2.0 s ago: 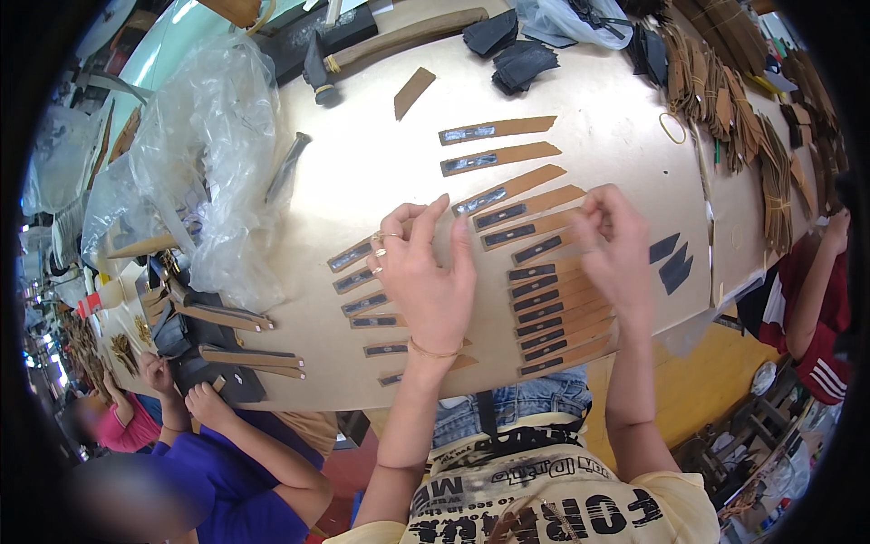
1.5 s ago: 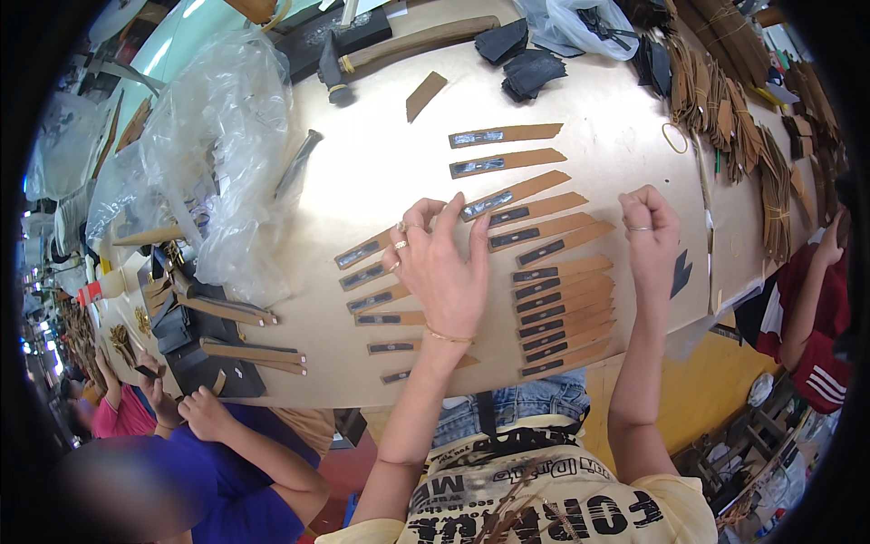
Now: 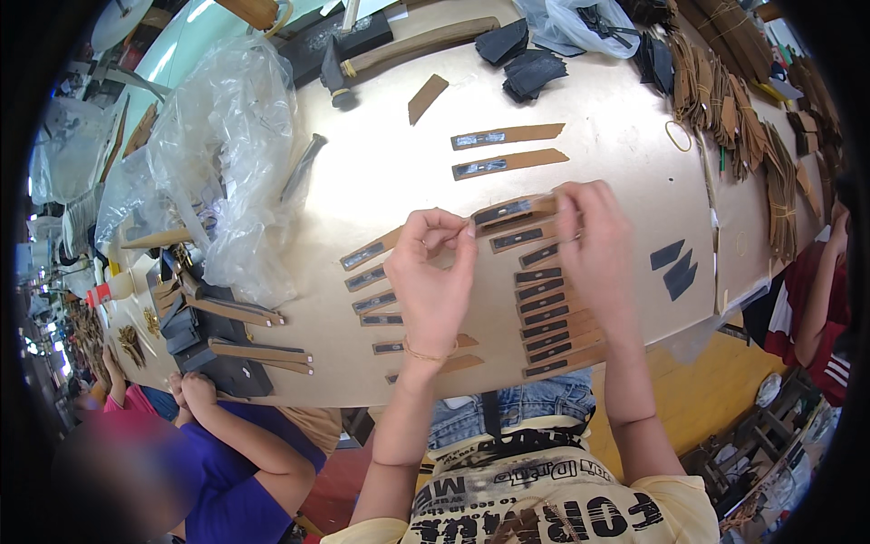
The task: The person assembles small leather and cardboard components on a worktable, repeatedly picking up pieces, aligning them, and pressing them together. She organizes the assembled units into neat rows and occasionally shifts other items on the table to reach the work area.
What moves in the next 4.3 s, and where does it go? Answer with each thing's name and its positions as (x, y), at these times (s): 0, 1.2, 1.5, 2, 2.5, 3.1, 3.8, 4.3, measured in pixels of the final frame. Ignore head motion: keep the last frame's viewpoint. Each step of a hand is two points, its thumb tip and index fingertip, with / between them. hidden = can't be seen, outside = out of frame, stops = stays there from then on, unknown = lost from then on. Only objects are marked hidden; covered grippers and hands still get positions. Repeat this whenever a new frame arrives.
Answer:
tan leather strip with black patch: (507, 135) (507, 135) (507, 135) (507, 135) (507, 135) (507, 135) (478, 129) (491, 160)
tan leather strip with black patch: (519, 208) (525, 189) stops
left hand: (468, 226)/(458, 223) (481, 200)/(460, 162) (494, 209)/(477, 161) (494, 206)/(471, 159) (502, 210)/(474, 160) (451, 186)/(440, 172) (430, 140)/(425, 125) (461, 183)/(455, 157)
right hand: (562, 204)/(564, 196) (512, 204)/(512, 198) (514, 212)/(513, 199) (515, 212)/(516, 202) (518, 213)/(517, 200) (667, 207)/(666, 200) (670, 299)/(664, 296) (750, 321)/(763, 315)

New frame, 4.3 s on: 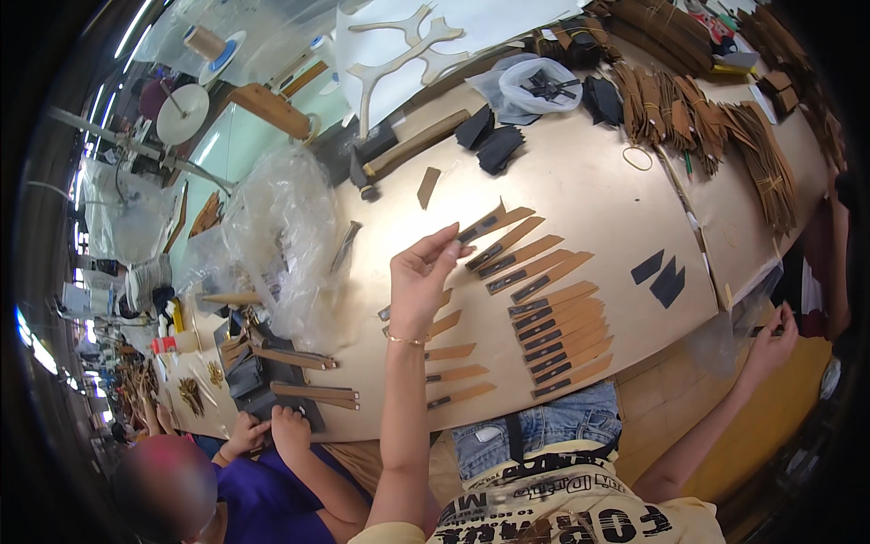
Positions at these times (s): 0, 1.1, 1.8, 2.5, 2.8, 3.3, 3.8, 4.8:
tan leather strip with black patch: (481, 224) (513, 240) (490, 222) (470, 226) (470, 226) (470, 226) (476, 218) (465, 206)
tan leather strip with black patch: (393, 286) (393, 286) (393, 286) (393, 286) (393, 286) (375, 293) (387, 290) (406, 285)
left hand: (457, 246)/(453, 227) (478, 282)/(415, 231) (452, 239)/(406, 205) (419, 233)/(412, 224) (381, 320)/(376, 310) (385, 313)/(376, 304) (448, 242)/(445, 239) (395, 314)/(393, 307)
right hand: (773, 309)/(785, 297) (505, 279)/(504, 267) (531, 224)/(530, 218) (600, 210)/(600, 235) (493, 266)/(523, 268) (482, 292)/(488, 310) (548, 207)/(543, 226) (427, 301)/(447, 316)

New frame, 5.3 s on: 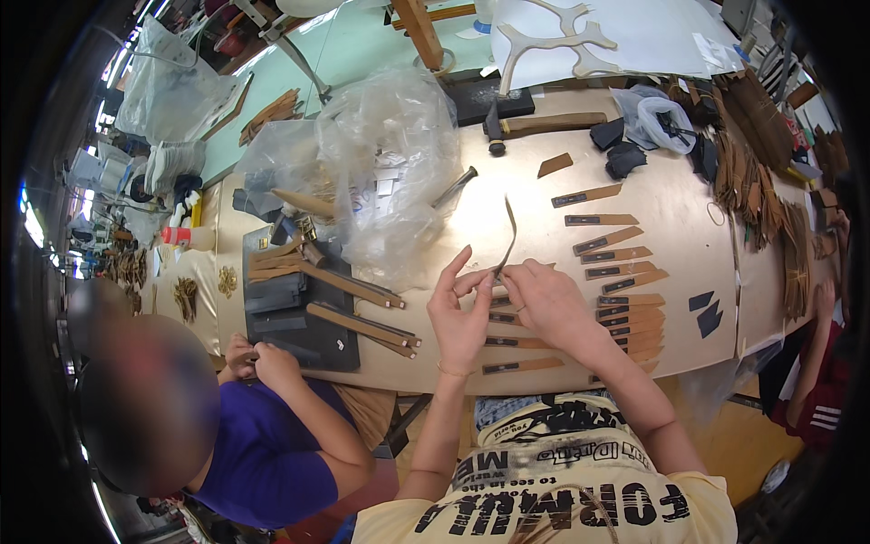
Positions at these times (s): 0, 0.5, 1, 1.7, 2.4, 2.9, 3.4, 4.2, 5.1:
tan leather strip with black patch: (511, 237) (531, 244) (513, 249) (512, 234) (512, 234) (514, 226) stops
tan leather strip with black patch: (515, 276) (515, 276) (515, 276) (515, 276) (515, 276) (515, 276) (514, 266) (537, 273) (538, 291)
left hand: (491, 278)/(468, 250) (499, 281)/(485, 266) (486, 271)/(470, 266) (455, 254)/(447, 244) (496, 257)/(495, 241) (471, 271)/(468, 255) (479, 295)/(476, 280) (509, 307)/(494, 274) (517, 313)/(502, 288)
right hand: (510, 286)/(513, 279) (518, 289)/(523, 283) (539, 268)/(546, 268) (659, 259)/(660, 263) (629, 284)/(642, 276) (655, 270)/(656, 275) (577, 302)/(582, 301) (524, 307)/(525, 301) (571, 284)/(583, 284)

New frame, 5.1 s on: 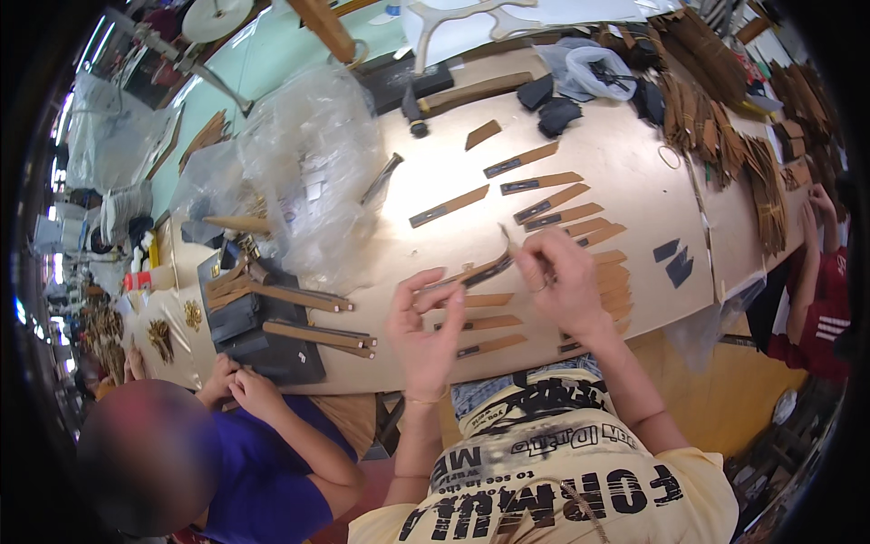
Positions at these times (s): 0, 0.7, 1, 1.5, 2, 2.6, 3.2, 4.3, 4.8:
tan leather strip with black patch: (483, 269) (451, 243) stops
tan leather strip with black patch: (463, 277) (463, 277) (463, 277) (469, 265) (481, 258) (481, 271) (446, 264) stops
tan leather strip with black patch: (477, 301) (477, 301) (477, 301) (477, 301) (477, 301) (477, 301) (477, 301) (476, 282) (473, 288)
left hand: (462, 296)/(441, 273) (392, 289)/(388, 274) (425, 298)/(415, 282) (434, 289)/(431, 273) (463, 298)/(449, 267) (441, 294)/(431, 278) (418, 294)/(406, 276) (455, 319)/(441, 296) (439, 316)/(426, 298)
right hand: (512, 256)/(527, 254) (702, 298)/(695, 297) (708, 313)/(711, 315) (595, 261)/(598, 257) (481, 296)/(476, 286) (500, 279)/(500, 272) (559, 270)/(560, 279) (469, 319)/(464, 311) (479, 314)/(481, 309)

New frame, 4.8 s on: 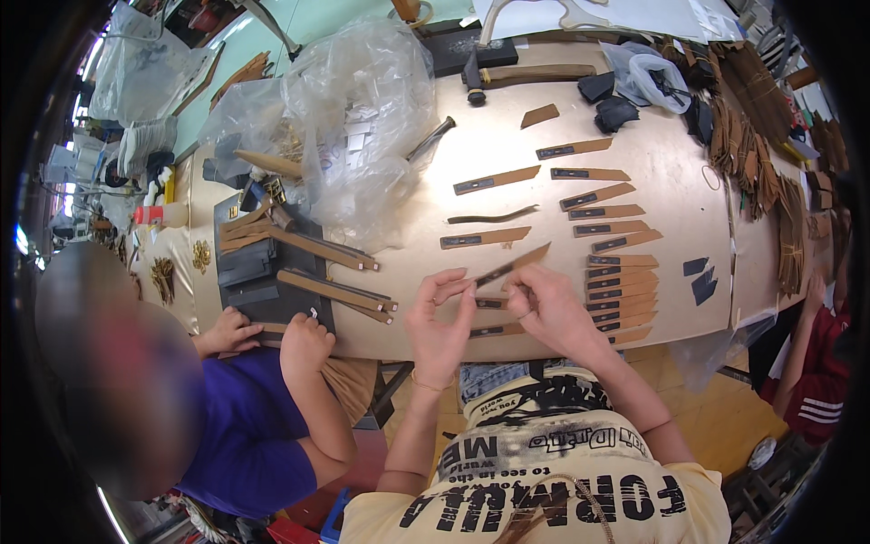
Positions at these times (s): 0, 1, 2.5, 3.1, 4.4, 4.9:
tan leather strip with black patch: (510, 267) (489, 258) stops
tan leather strip with black patch: (495, 303) (495, 303) (516, 288) stops
left hand: (470, 290)/(460, 270) (456, 298)/(443, 286) (483, 325)/(477, 315) stops
right hand: (511, 294)/(513, 290) (572, 284)/(583, 300) (503, 328)/(497, 319) (502, 321)/(503, 318) stops

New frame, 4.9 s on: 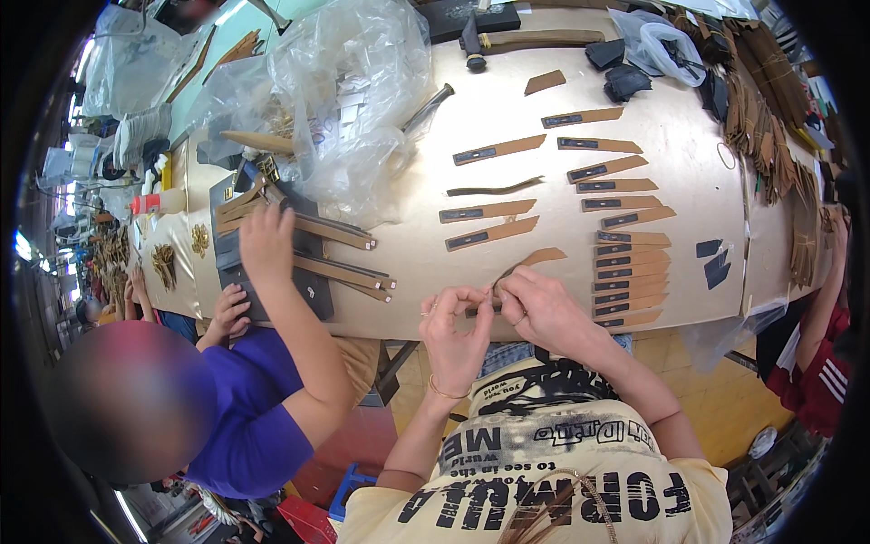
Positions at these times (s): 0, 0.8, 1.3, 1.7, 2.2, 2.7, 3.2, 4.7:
tan leather strip with black patch: (525, 264) (527, 263) (532, 267) (523, 259) (529, 260) (498, 263) stops
tan leather strip with black patch: (512, 308) (512, 308) (512, 308) (512, 308) (512, 308) (512, 308) (512, 308) (572, 339)
left hand: (486, 299)/(478, 299) (489, 294)/(477, 289) (484, 293)/(471, 296) (488, 295)/(471, 298) (478, 286)/(456, 299) (446, 281)/(437, 286) (441, 293)/(434, 297) (541, 347)/(529, 325)
right hand: (506, 297)/(504, 293) (503, 297)/(508, 294) (507, 297)/(506, 293) (501, 299)/(511, 292) (531, 275)/(537, 277) (612, 229)/(615, 232) (571, 217)/(570, 213) (692, 308)/(700, 256)

